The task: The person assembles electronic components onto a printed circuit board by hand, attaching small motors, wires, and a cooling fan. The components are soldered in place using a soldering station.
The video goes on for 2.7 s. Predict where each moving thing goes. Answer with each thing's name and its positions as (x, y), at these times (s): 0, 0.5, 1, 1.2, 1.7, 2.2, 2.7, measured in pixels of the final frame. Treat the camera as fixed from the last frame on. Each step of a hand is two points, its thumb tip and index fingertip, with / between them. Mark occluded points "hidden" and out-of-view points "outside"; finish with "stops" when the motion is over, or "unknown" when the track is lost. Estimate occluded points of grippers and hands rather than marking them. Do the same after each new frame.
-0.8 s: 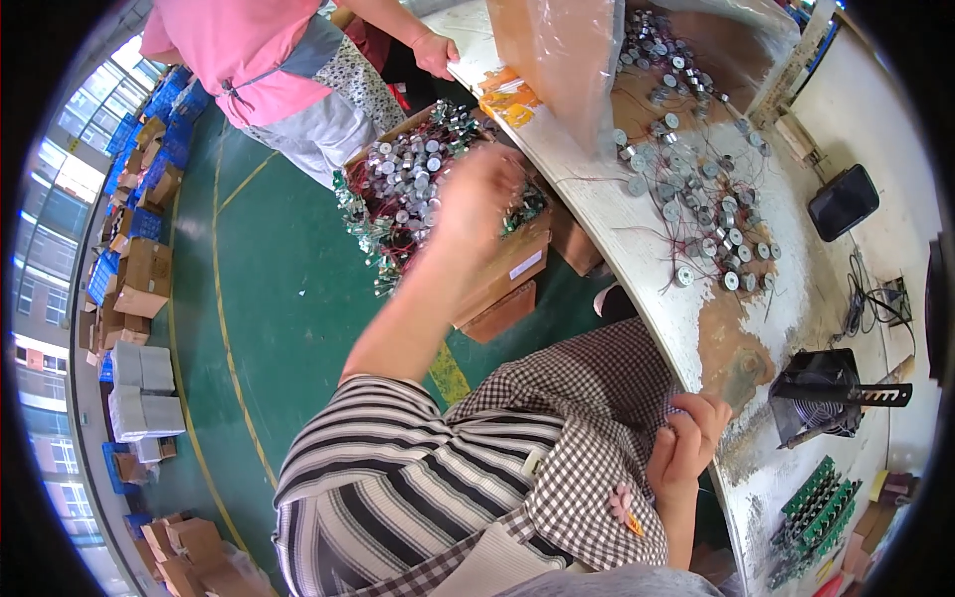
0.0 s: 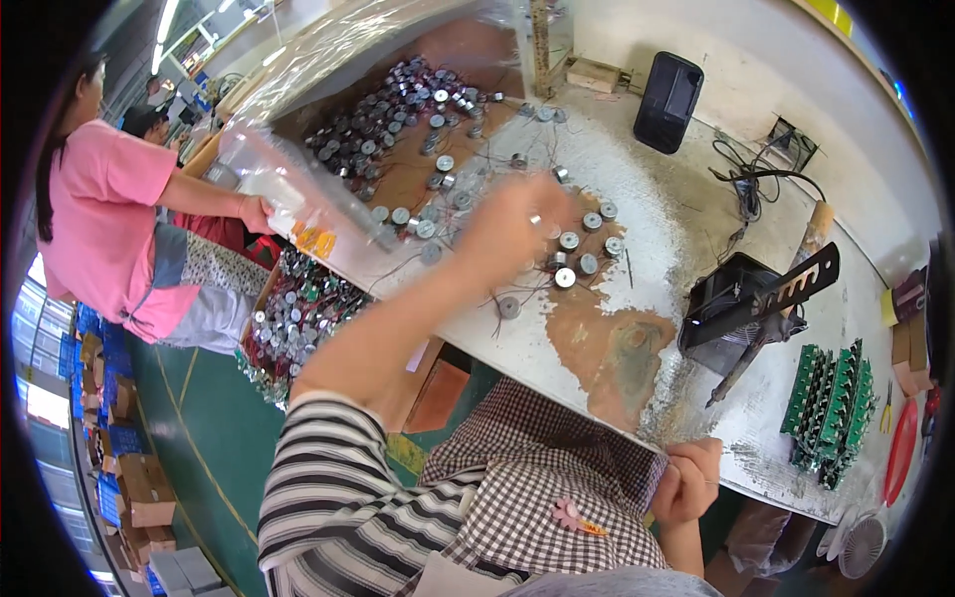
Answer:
green circuit board strip: hidden hidden hidden hidden (853, 417) (725, 397) (726, 394)
handful of small silver motors: hidden (470, 98) (556, 163) (543, 120) hidden hidden hidden
left hand: (560, 219)/(550, 211) (476, 105)/(458, 80) (551, 172)/(559, 157) (548, 138)/(555, 122) (536, 108)/(539, 92) (680, 192)/(672, 170) (661, 163)/(660, 163)
right hand: (666, 460)/(670, 459) (683, 441)/(683, 443) (741, 440)/(760, 443) (822, 456)/(834, 461) (842, 435)/(851, 442) (681, 445)/(696, 443) (696, 437)/(702, 439)

